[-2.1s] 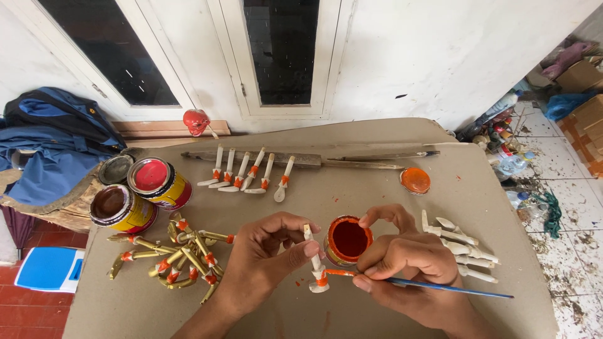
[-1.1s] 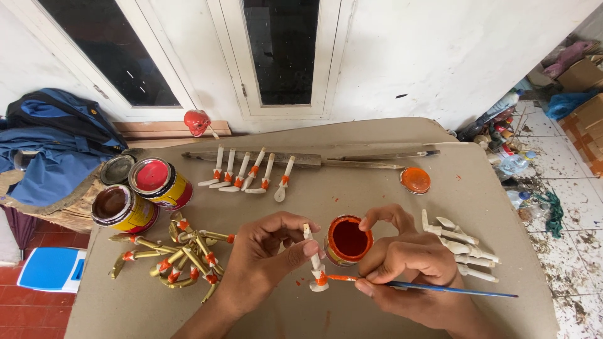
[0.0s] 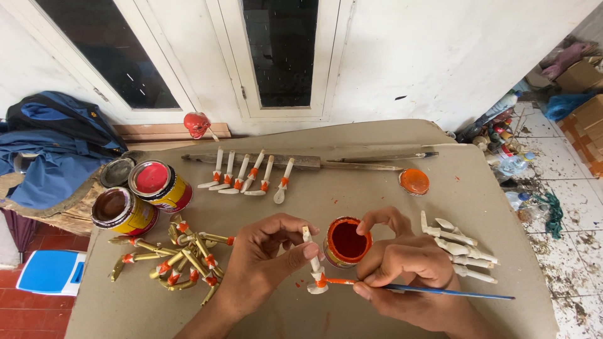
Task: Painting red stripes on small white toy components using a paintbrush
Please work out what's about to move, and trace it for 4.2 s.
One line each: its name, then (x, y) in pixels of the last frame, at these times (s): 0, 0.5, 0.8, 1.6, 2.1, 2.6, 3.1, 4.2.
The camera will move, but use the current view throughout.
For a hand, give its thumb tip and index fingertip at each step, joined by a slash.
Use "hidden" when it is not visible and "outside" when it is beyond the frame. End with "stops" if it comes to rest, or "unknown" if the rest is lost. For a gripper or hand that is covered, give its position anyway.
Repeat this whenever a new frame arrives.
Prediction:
left hand: (317, 248)/(316, 236) (322, 250)/(307, 246) stops

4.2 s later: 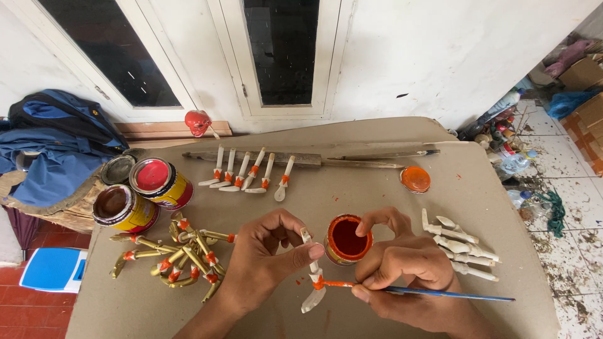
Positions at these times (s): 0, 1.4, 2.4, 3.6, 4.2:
blue-handled paintbrush: (417, 291) (409, 293) (407, 301) (410, 299) (411, 298)
right hand: (350, 290)/(382, 291) (343, 291)/(370, 291) (341, 294)/(367, 298) (341, 292)/(372, 296) (342, 291)/(374, 295)

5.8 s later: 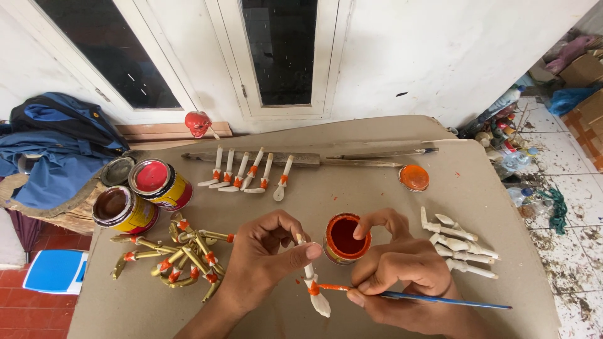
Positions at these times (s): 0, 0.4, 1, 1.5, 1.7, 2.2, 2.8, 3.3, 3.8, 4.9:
blue-handled paintbrush: (414, 297) (412, 298) (415, 297) (414, 296) (415, 296) (415, 294) (417, 283) (402, 287) (393, 282) (395, 287)
left hand: (321, 249)/(298, 246) (321, 249)/(300, 247) (321, 250)/(298, 247) (320, 249)/(300, 246) (320, 248)/(302, 245) (320, 248)/(302, 244) (322, 251)/(299, 249) (319, 240)/(295, 245) (318, 236)/(295, 242) (321, 235)/(294, 245)
right hand: (344, 292)/(376, 295) (341, 293)/(375, 297) (346, 291)/(377, 294) (344, 290)/(378, 294) (343, 293)/(377, 297) (347, 293)/(378, 294) (357, 297)/(371, 286) (344, 291)/(363, 286) (339, 288)/(362, 285) (335, 286)/(363, 289)

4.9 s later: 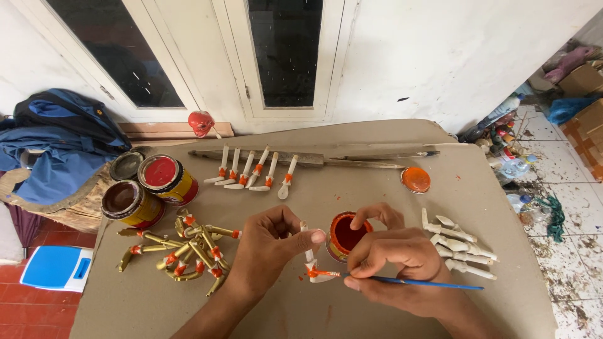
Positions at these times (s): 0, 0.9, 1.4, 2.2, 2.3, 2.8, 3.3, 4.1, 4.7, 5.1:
white toy limb with orange-red stripe: (310, 259) (310, 256) (305, 214) (299, 208) (300, 209) (302, 211) (306, 220) (310, 225) stops
blue-handled paintbrush: (399, 281) (403, 273) (403, 233) (351, 215) (354, 203) (374, 181) (406, 218) (392, 232) stops
small open can of orange-red paint: (351, 236) (351, 236) (351, 236) (351, 229) (351, 215) (348, 202) stops
left hand: (325, 232)/(299, 241) (323, 229)/(296, 237) (313, 188)/(284, 201) (307, 182)/(287, 196) (307, 183)/(288, 196) (310, 185)/(287, 199) (315, 196)/(293, 204) (321, 199)/(295, 209) stops
right hand: (340, 279)/(367, 282) (347, 268)/(369, 272) (353, 234)/(371, 235) (345, 260)/(331, 189) (345, 241)/(335, 173) (355, 199)/(349, 162) (354, 234)/(360, 227) (338, 240)/(348, 236) (337, 239)/(347, 235) (337, 239)/(351, 238)

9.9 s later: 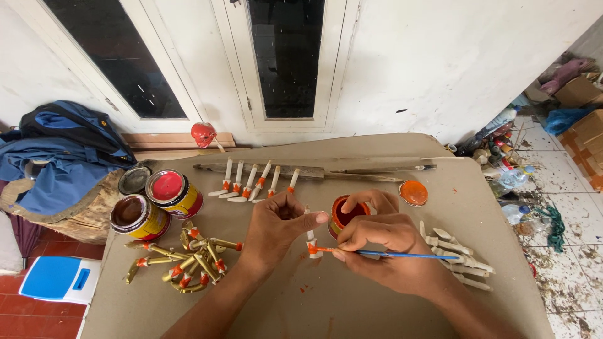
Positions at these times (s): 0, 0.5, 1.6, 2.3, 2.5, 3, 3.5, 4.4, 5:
blue-handled paintbrush: (387, 253) (387, 255) (386, 256) (388, 255) (389, 257) (392, 255) (397, 252) stops
left hand: (326, 214)/(300, 221) (328, 215)/(298, 223) (328, 215)/(298, 223) (328, 215)/(299, 222) (327, 214)/(298, 223) (322, 213)/(300, 220) (322, 214)/(308, 222) (320, 213)/(317, 221) (319, 211)/(323, 218)
right hand: (334, 254)/(349, 256) (335, 255)/(352, 255) (333, 253)/(350, 257) (334, 252)/(350, 256) (337, 254)/(354, 258) (339, 256)/(356, 259) (345, 252)/(364, 257) stops

